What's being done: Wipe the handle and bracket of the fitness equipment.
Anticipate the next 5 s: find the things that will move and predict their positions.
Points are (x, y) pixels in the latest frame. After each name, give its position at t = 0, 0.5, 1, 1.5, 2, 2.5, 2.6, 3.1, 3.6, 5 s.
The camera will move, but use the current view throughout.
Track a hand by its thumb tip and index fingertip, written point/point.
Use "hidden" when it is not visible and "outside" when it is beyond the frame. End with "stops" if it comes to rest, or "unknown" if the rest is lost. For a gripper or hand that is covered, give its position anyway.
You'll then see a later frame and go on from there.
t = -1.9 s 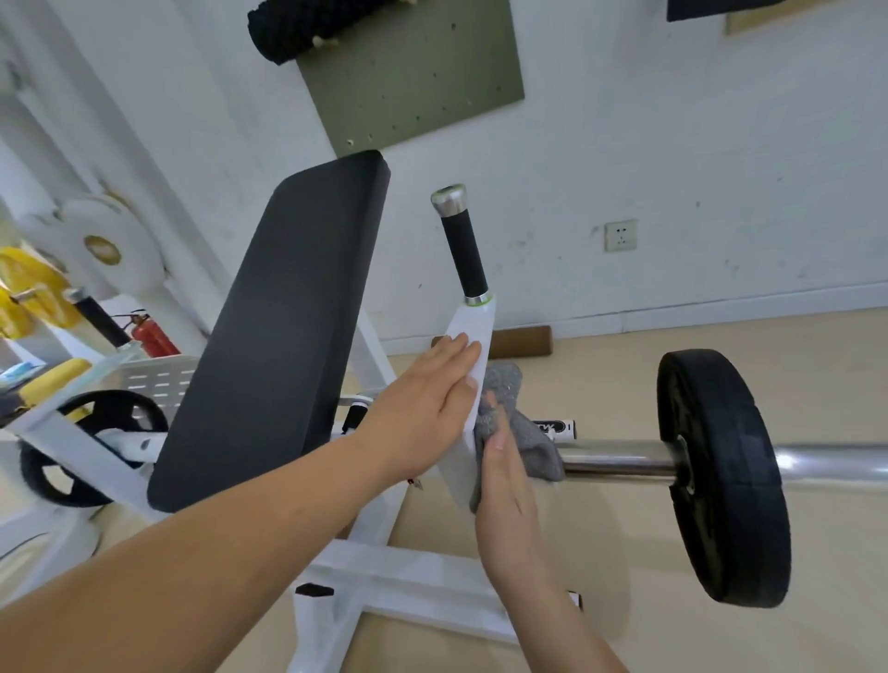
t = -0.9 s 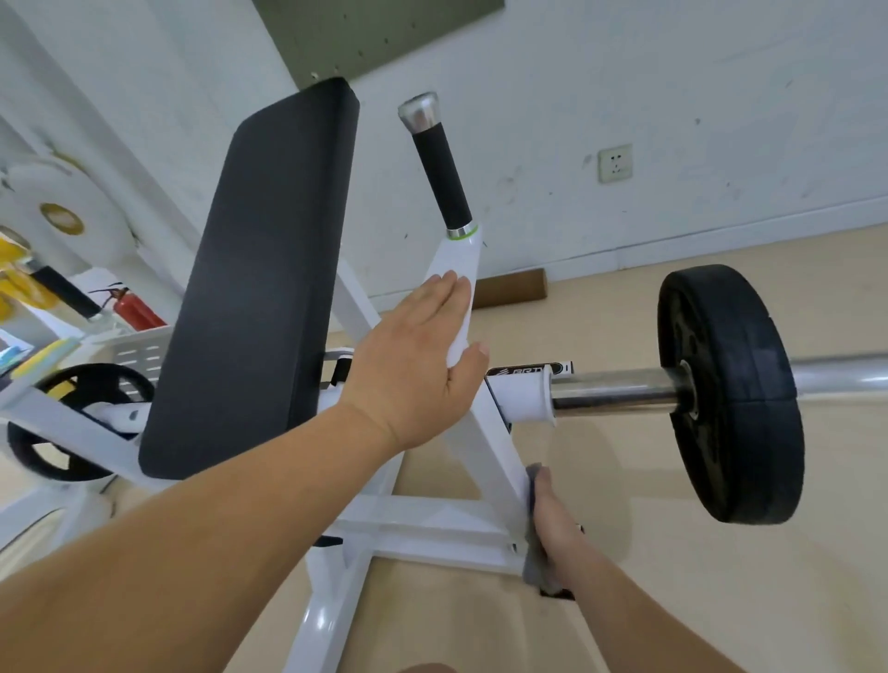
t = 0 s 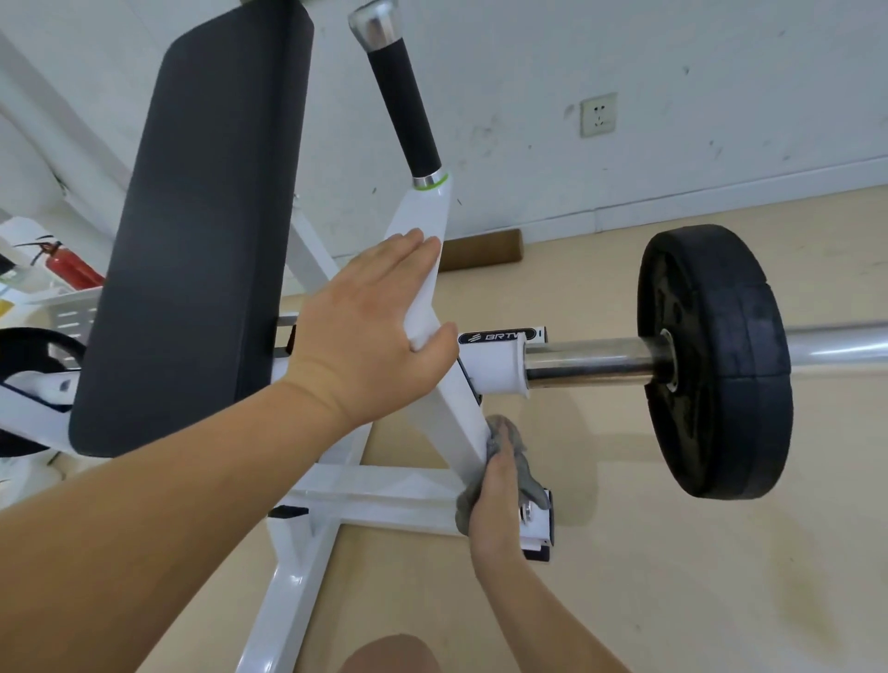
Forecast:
grey cleaning cloth: (506, 476) (480, 455) (469, 352) (495, 499) (623, 572) (566, 554) (556, 544) (557, 516) (551, 523) (462, 531)
left hand: (448, 320)/(428, 241) (469, 323)/(431, 237) (422, 287)/(431, 236) (406, 400)/(339, 334) (502, 540)/(477, 508) (504, 552)/(467, 492) (499, 559)/(465, 500) (496, 617)/(480, 553) (512, 617)/(484, 565) (472, 527)/(466, 517)
right hand: (491, 446)/(480, 465) (464, 437)/(476, 396) (446, 349)/(446, 298) (505, 479)/(494, 443) (625, 510)/(601, 495) (540, 495)/(541, 509) (534, 497)/(532, 506) (540, 531)/(536, 488) (537, 536)/(537, 487) (574, 541)/(574, 521)

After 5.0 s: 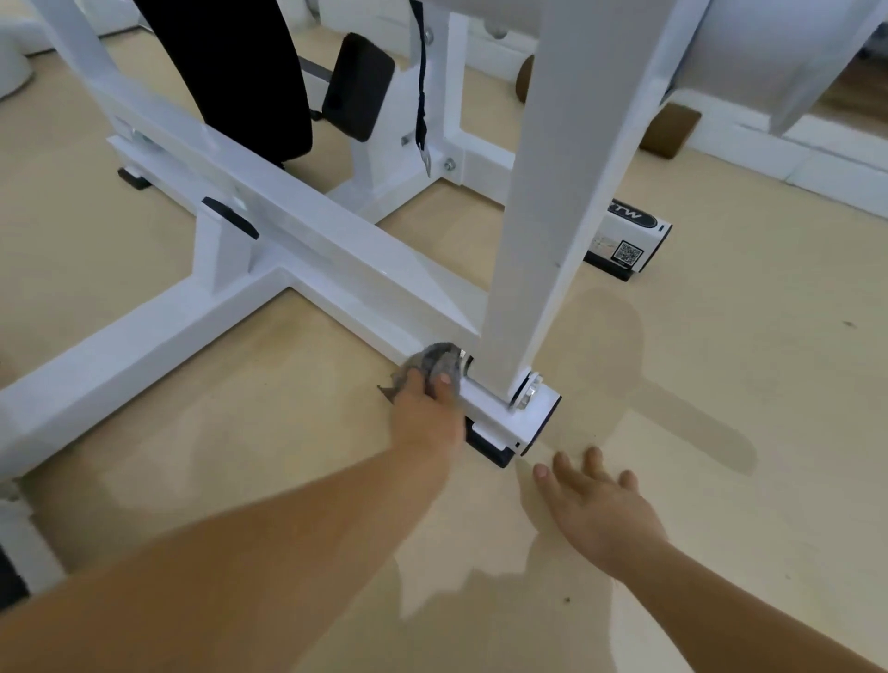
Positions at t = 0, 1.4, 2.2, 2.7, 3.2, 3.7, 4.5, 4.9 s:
grey cleaning cloth: (427, 369) (417, 357) (461, 420) (445, 256) (436, 278) (442, 278) (369, 232) (333, 222)
left hand: (444, 370)/(442, 360) (433, 360)/(416, 352) (450, 382)/(455, 393) (443, 287)/(469, 263) (470, 305)/(491, 275) (443, 309)/(474, 279) (396, 262)/(427, 223) (258, 246)/(271, 220)
right hand: (554, 467)/(561, 450) (519, 508)/(554, 444) (523, 513)/(555, 448) (503, 482)/(530, 445) (496, 500)/(542, 453) (509, 500)/(537, 477) (382, 274)/(391, 198) (302, 220)/(386, 211)

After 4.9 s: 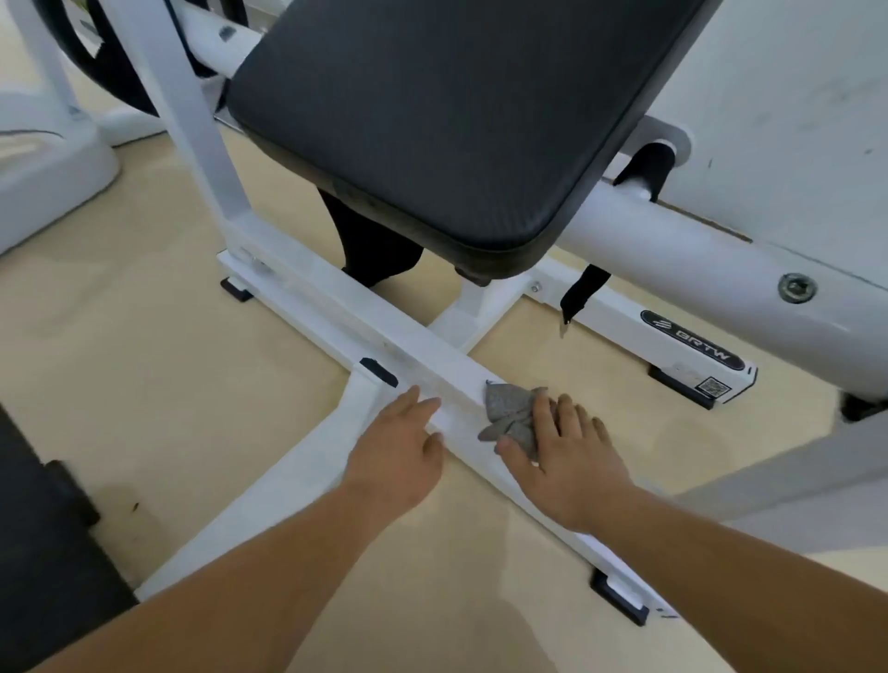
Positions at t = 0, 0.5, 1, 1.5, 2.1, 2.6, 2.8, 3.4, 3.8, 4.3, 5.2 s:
grey cleaning cloth: (513, 416) (425, 361) (442, 368) (518, 419) (484, 403) (493, 408) (559, 446) (404, 355) (486, 414) (477, 401) (401, 406)
left hand: (435, 429)/(434, 394) (326, 507)/(303, 441) (339, 497)/(308, 442) (343, 495)/(306, 445) (342, 497)/(304, 444) (339, 496)/(305, 444) (343, 496)/(307, 446) (348, 503)/(304, 442) (344, 517)/(301, 444) stops
right hand: (509, 434)/(545, 392) (415, 386)/(447, 341) (425, 389)/(477, 351) (518, 463)/(545, 414) (483, 421)/(507, 376) (488, 423)/(517, 384) (548, 465)/(588, 435) (403, 371)/(419, 324) (500, 454)/(481, 410) (484, 427)/(489, 391) (387, 434)/(403, 387)

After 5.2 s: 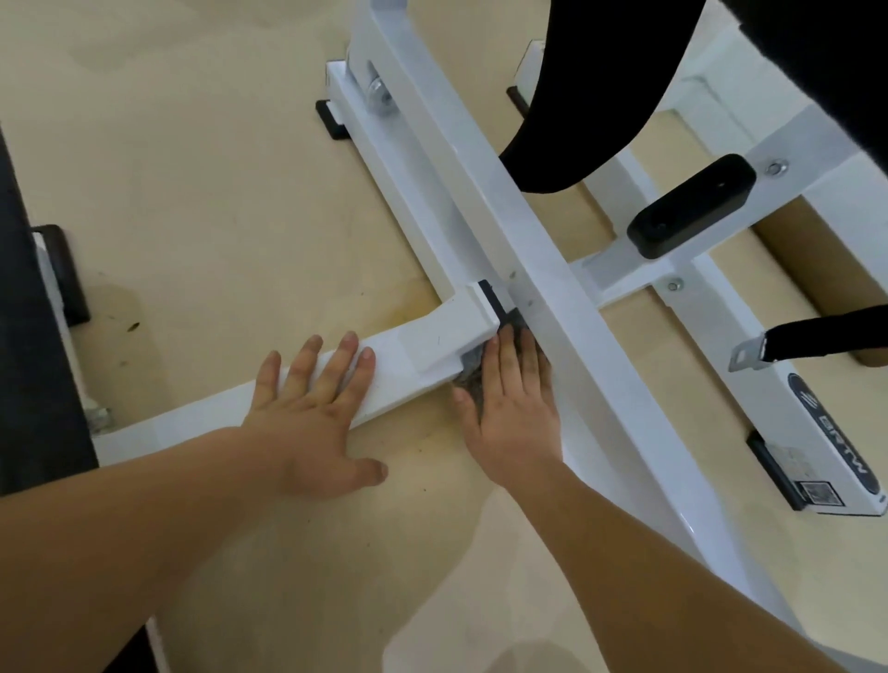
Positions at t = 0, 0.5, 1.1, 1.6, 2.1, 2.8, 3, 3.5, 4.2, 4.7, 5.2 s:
grey cleaning cloth: (493, 358) (509, 389) (577, 507) (557, 484) (503, 439) (506, 448) (552, 532) (560, 543) (479, 499) (340, 370) (238, 409)
left hand: (385, 466)/(368, 349) (386, 464)/(367, 348) (385, 464)/(366, 350) (382, 466)/(366, 350) (379, 465)/(366, 347) (379, 464)/(363, 346) (378, 463)/(362, 346) (380, 471)/(366, 351) (370, 449)/(364, 355) (172, 416)/(166, 348) (133, 378)/(144, 308)
right hand: (464, 383)/(501, 335) (506, 422)/(524, 369) (569, 555)/(594, 496) (549, 534)/(556, 480) (509, 468)/(503, 431) (513, 467)/(500, 432) (554, 562)/(543, 511) (545, 572)/(548, 515) (476, 528)/(494, 451) (337, 388)/(354, 327) (231, 455)/(242, 380)

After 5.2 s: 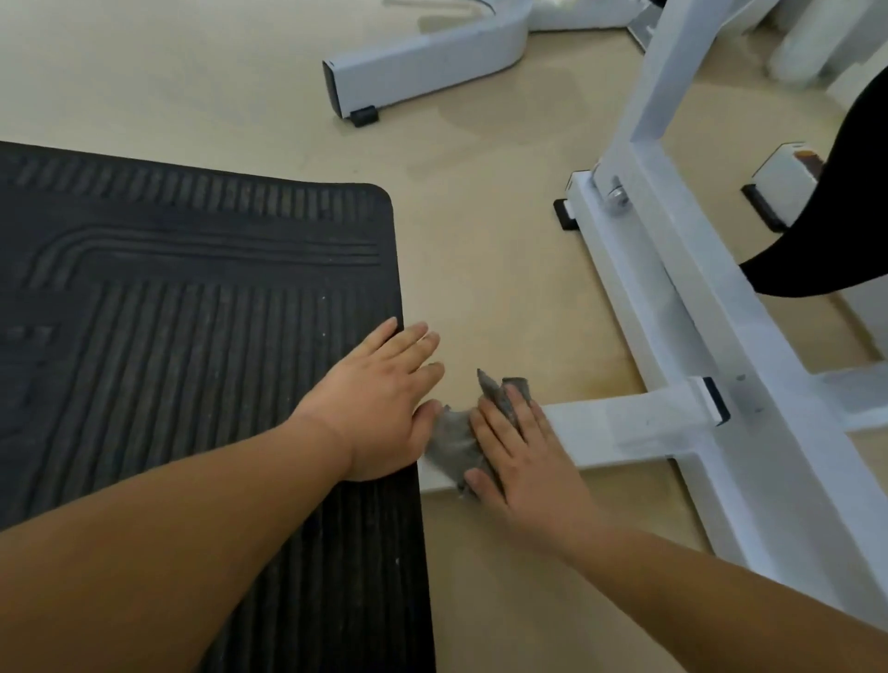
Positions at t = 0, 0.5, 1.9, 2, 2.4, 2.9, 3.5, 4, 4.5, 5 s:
grey cleaning cloth: (475, 433) (449, 428) (533, 415) (517, 424) (645, 397) (607, 399) (549, 418) (455, 431) (472, 429) (544, 410)
left hand: (446, 395)/(449, 350) (439, 392)/(451, 344) (434, 397)/(441, 371) (433, 398)/(441, 371) (428, 411)/(425, 391) (431, 401)/(431, 385) (430, 401)/(426, 394) (442, 385)/(450, 320) (439, 391)/(447, 335) (435, 391)/(446, 336)
right hand: (468, 465)/(477, 411) (417, 477)/(427, 416) (522, 431)/(533, 403) (512, 457)/(522, 426) (648, 436)/(661, 384) (589, 423)/(611, 383) (541, 443)/(548, 398) (439, 436)/(448, 415) (472, 443)/(467, 400) (529, 414)/(559, 409)

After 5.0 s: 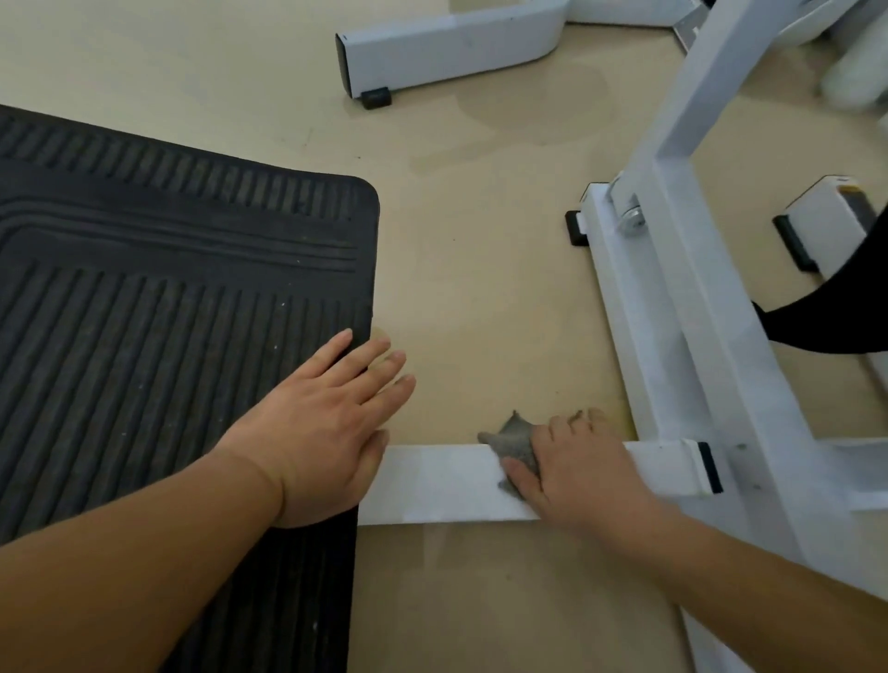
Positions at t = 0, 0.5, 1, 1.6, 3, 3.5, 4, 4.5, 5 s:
grey cleaning cloth: (524, 448) (584, 440) (571, 440) (471, 458) (519, 511) (471, 504) (562, 502) (609, 511) (610, 509)
right hand: (506, 454)/(543, 446) (532, 444)/(582, 432) (523, 439)/(561, 432) (441, 491)/(461, 428) (481, 482)/(540, 511) (430, 481)/(510, 514) (506, 468)/(599, 517) (567, 479)/(657, 518) (566, 474)/(653, 514)

